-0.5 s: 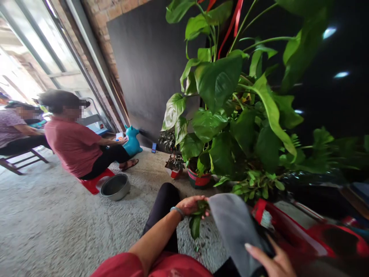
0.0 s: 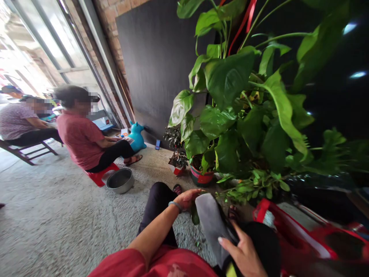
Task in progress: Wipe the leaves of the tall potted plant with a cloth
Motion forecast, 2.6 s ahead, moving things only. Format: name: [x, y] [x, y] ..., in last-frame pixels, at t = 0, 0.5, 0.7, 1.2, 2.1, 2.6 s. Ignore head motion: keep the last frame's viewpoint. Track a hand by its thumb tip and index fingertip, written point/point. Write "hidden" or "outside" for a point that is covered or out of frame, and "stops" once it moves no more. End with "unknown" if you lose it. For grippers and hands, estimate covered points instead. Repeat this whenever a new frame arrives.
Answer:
gray and yellow cleaning cloth: [217, 229] [245, 217] [258, 211] [255, 205] [235, 200] [219, 167]
left hand: [202, 190]/[206, 194] [197, 189]/[198, 188] [209, 183]/[211, 178] unknown

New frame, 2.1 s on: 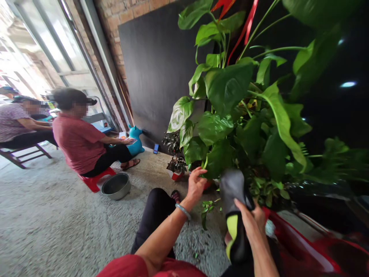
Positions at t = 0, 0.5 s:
gray and yellow cleaning cloth: [235, 209] [219, 175]
left hand: [206, 179]/[204, 170] [200, 162]/[197, 164]
right hand: [235, 196]/[238, 193] [222, 178]/[224, 171]

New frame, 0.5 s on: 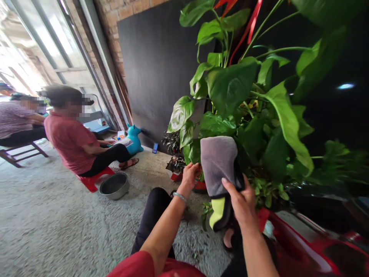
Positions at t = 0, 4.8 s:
left hand: [201, 163]/[198, 165] [261, 168]/[255, 150]

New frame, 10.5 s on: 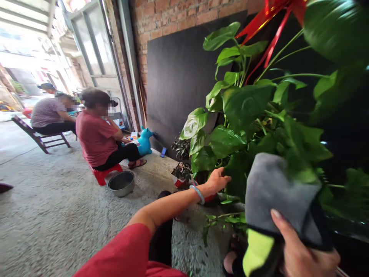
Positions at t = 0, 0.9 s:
gray and yellow cleaning cloth: [280, 209] [248, 225]
left hand: [231, 180]/[234, 174] [216, 179]/[218, 174]
right hand: [278, 210]/[283, 205] [249, 213]/[254, 214]

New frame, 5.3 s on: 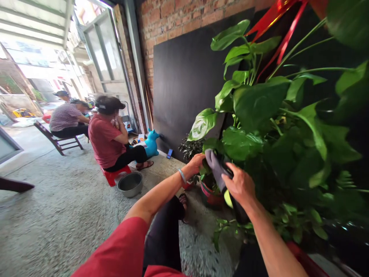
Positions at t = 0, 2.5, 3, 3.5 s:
gray and yellow cleaning cloth: [221, 175] [217, 214] [209, 210] [263, 191]
right hand: [225, 172]/[225, 164] [223, 210]/[220, 201] [213, 193]/[211, 189] [263, 184]/[271, 181]

